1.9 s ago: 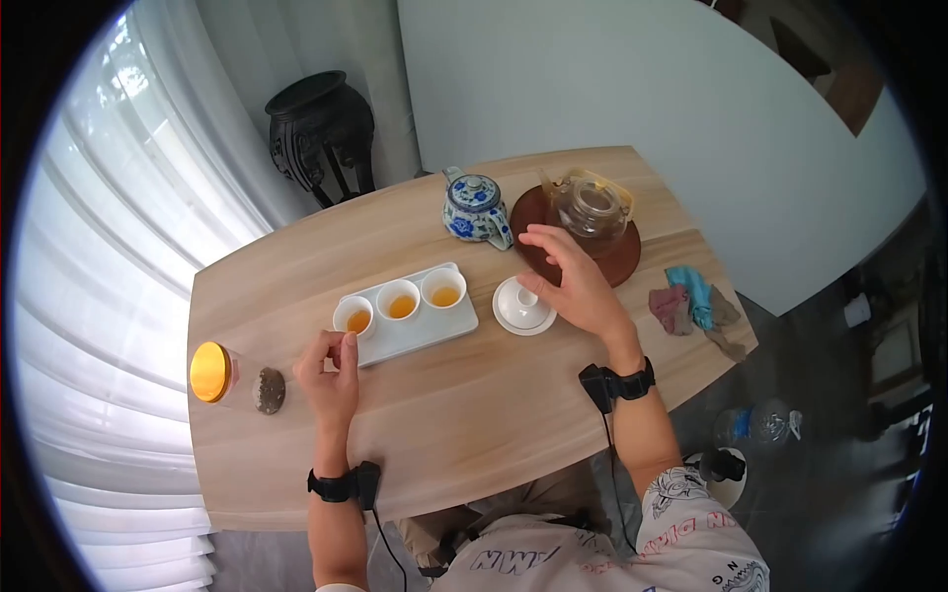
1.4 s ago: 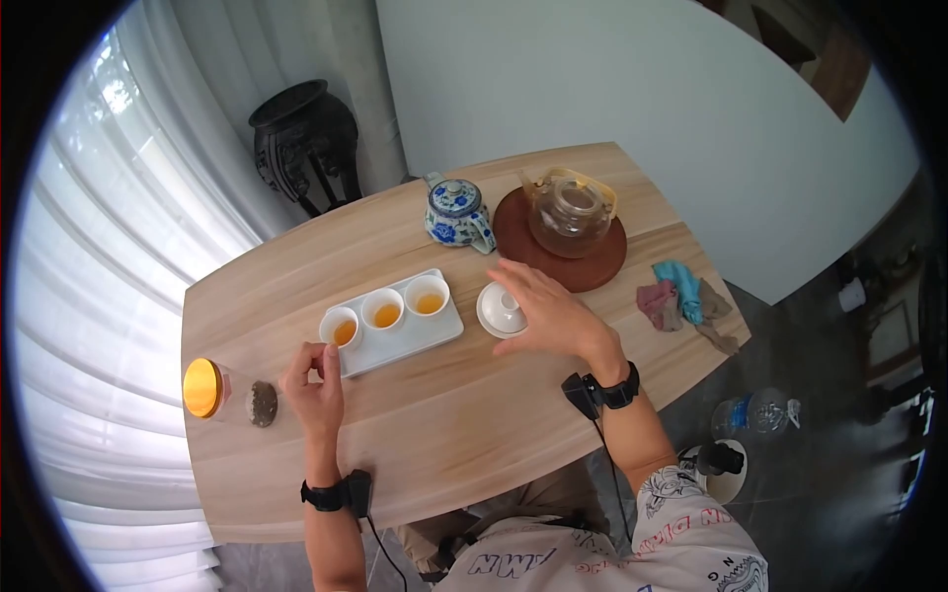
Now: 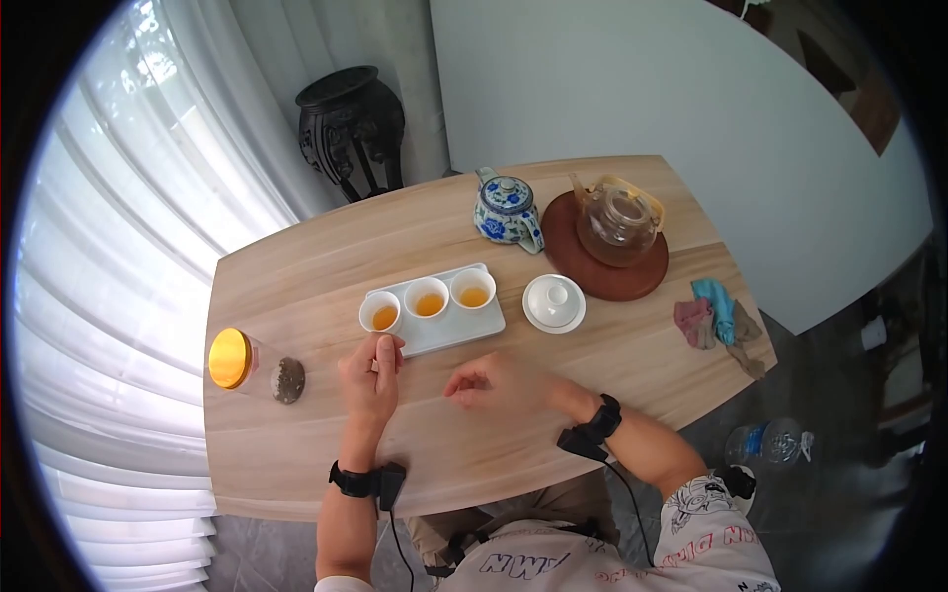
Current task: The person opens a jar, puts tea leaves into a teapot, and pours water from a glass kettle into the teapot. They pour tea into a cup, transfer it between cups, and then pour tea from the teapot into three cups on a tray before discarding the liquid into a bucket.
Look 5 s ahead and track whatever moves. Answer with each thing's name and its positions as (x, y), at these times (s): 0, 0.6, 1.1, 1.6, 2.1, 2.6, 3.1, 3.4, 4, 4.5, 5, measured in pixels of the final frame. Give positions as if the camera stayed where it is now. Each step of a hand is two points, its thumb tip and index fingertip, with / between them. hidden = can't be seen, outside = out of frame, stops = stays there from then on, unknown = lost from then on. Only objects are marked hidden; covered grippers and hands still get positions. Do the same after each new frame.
left hand: (386, 334)/(399, 347) (407, 342)/(407, 351) (405, 343)/(404, 352) (396, 340)/(399, 351) (383, 334)/(390, 346) (357, 327)/(365, 338) (359, 328)/(367, 339) (362, 328)/(369, 339) stops
right hand: (459, 402)/(453, 397) (464, 383)/(454, 387) (462, 386)/(452, 390) (464, 386)/(454, 389) (465, 386)/(462, 393) (464, 390)/(459, 394) (464, 389)/(459, 393) (463, 389)/(459, 392) (457, 387)/(459, 391) (458, 391)/(458, 393) (547, 328)/(552, 264)

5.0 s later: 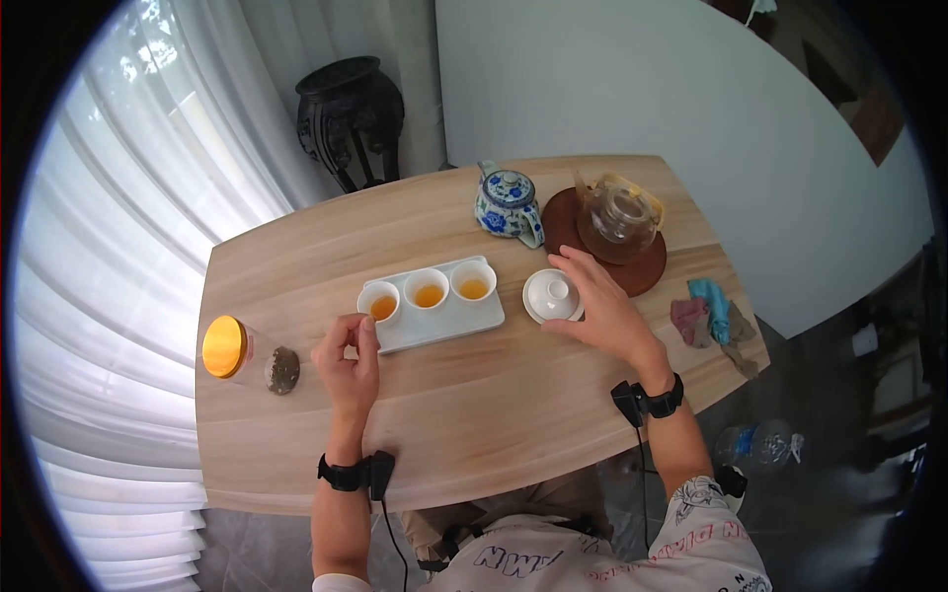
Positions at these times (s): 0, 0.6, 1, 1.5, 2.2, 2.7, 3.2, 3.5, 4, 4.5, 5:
white lidded gaiwan: (551, 296) (546, 290) (545, 285) (536, 250) (430, 230) stops
left hand: (367, 318)/(370, 323) (366, 317)/(369, 322) (366, 317)/(370, 322) (361, 315)/(364, 320) (360, 313)/(362, 319) (363, 313)/(364, 317) (346, 309)/(351, 312) (339, 307)/(343, 309) (345, 307)/(347, 307) stops
right hand: (548, 322)/(554, 258) (540, 321)/(545, 260) (535, 318)/(547, 254) (524, 282)/(535, 212) (431, 257)/(425, 203) (551, 185)/(553, 161) (560, 242)/(558, 230) (550, 252)/(550, 241) (649, 187)/(647, 195) (656, 238)/(658, 237) (660, 251)/(661, 247)

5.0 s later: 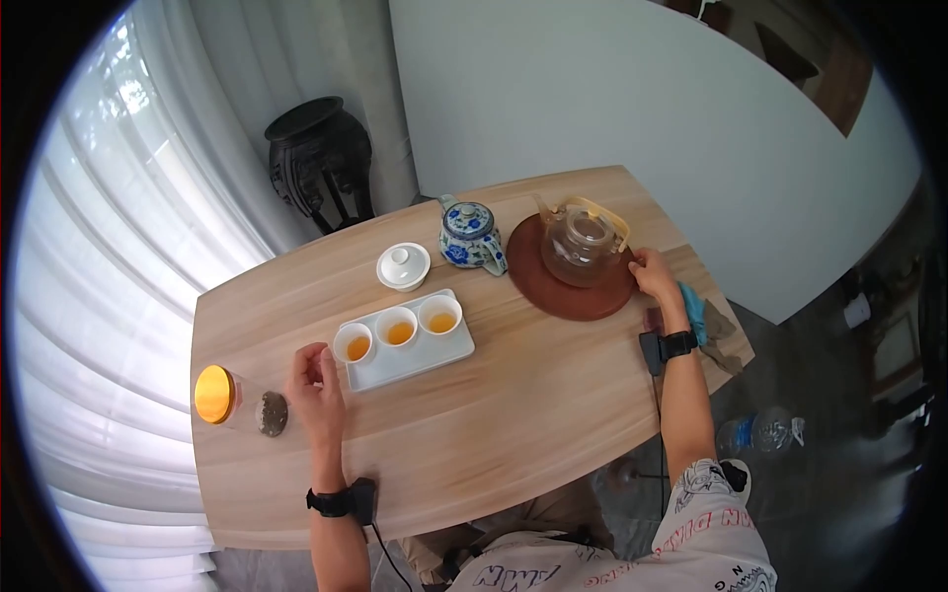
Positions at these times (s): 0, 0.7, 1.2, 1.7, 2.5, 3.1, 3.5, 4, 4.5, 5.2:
blue floral porcelain teapot: (468, 240) (468, 240) (469, 238) (469, 238) (467, 237) (467, 238) (466, 238) (471, 242) (515, 303) (518, 333)
blue floral teapot lid: (468, 218) (468, 218) (468, 218) (468, 218) (468, 218) (468, 218) (468, 218) (473, 223) (523, 284) (525, 318)
right hand: (628, 262)/(630, 257) (581, 266)/(581, 279) (489, 260)/(501, 249) (483, 261)/(501, 261) (480, 264)/(495, 266) (486, 242)/(500, 257) (485, 234)/(492, 259) (493, 239)/(494, 263) (553, 306)/(556, 333) (555, 342)/(557, 367)

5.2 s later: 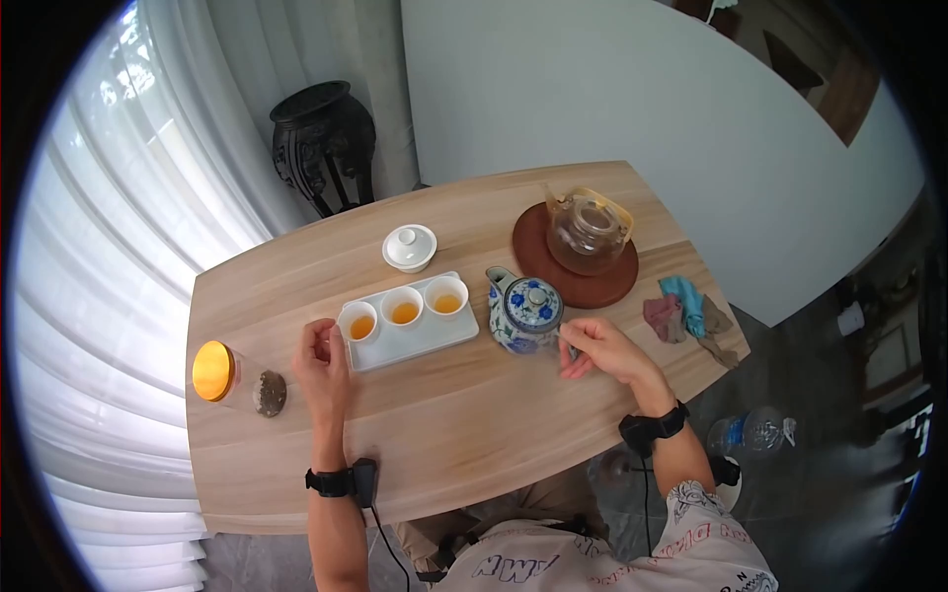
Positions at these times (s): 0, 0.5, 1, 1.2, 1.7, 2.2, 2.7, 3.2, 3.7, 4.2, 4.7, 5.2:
right hand: (561, 326)/(562, 351) (565, 325)/(569, 335) (573, 280)/(573, 285) (598, 227)/(602, 219) (607, 192)/(618, 191) (611, 194)/(621, 192) (600, 202)/(608, 198) (597, 207)/(606, 202) (598, 268)/(605, 272) (565, 347)/(578, 333) (548, 309)/(560, 292) (534, 299)/(544, 283)

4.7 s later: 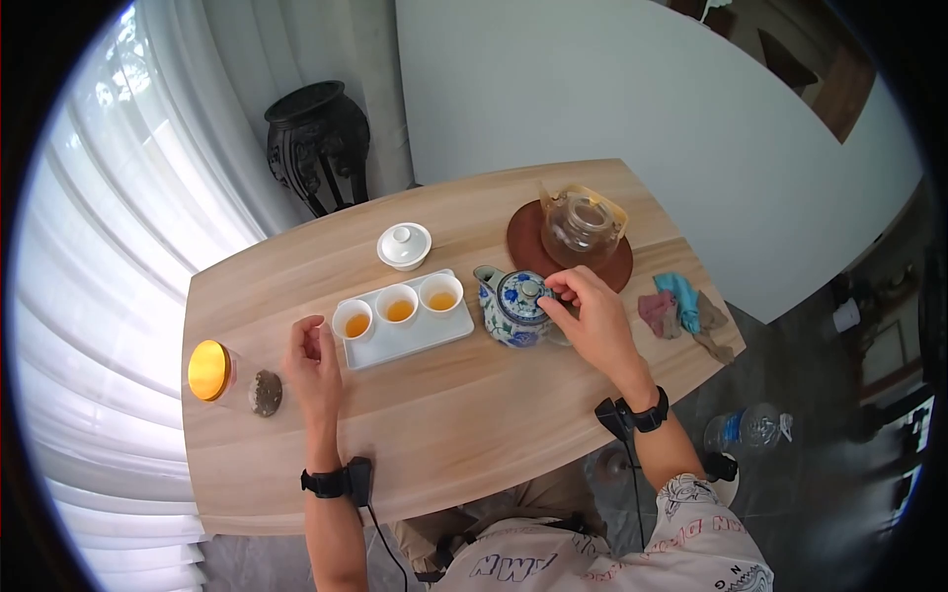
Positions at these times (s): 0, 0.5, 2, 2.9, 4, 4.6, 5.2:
blue floral porcelain teapot: (517, 311) (517, 311) (517, 311) (517, 311) (505, 294) stops
blue floral teapot lid: (523, 295) (525, 293) (597, 330) stops
left hand: (323, 327)/(322, 323) (321, 326)/(319, 322) (324, 328)/(323, 324) (327, 327)/(325, 324) (327, 327)/(326, 324) (329, 327)/(326, 324) (371, 336)/(337, 307)
right hand: (542, 304)/(554, 288) (528, 295)/(539, 279) (599, 332)/(610, 318) (597, 340)/(606, 325) (530, 323)/(540, 330) (533, 318)/(543, 314) (447, 390)/(445, 383)

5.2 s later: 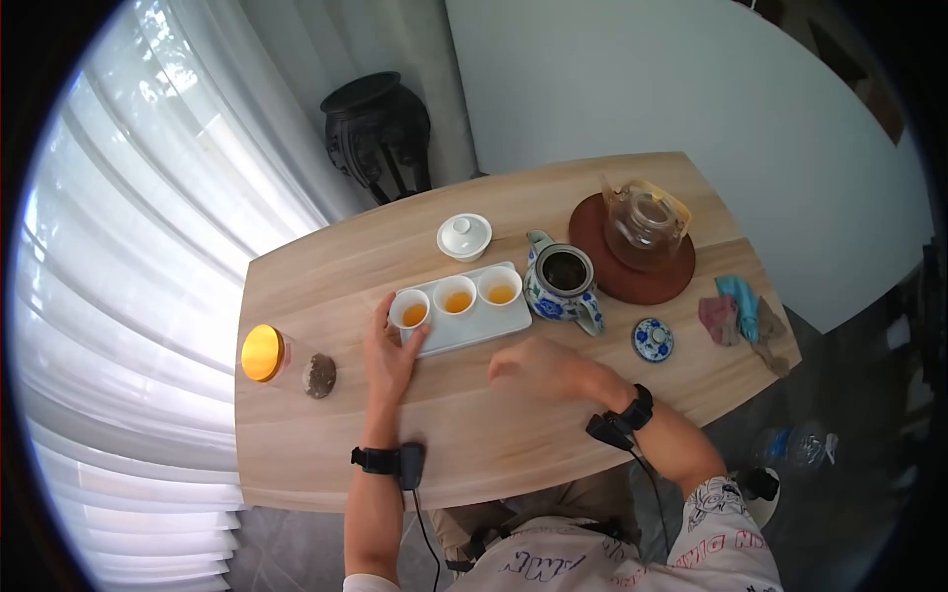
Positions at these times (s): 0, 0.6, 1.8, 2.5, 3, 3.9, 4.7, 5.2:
small white teacup: (409, 309) (459, 296) (480, 249) (407, 303) (360, 308) stops
small white teacup: (455, 296) (455, 296) (455, 296) (455, 296) (421, 324) (575, 244) (584, 247) (491, 347)
left hand: (427, 326)/(394, 296) (474, 320)/(446, 274) (494, 277)/(469, 232) (425, 319)/(391, 292) (383, 319)/(350, 298) stops
right hand: (498, 384)/(497, 376) (508, 388)/(506, 380) (519, 399)/(511, 385) (478, 362)/(469, 332) (438, 337)/(407, 302) (589, 270)/(569, 211) (606, 255)/(569, 218) (513, 377)/(495, 316)

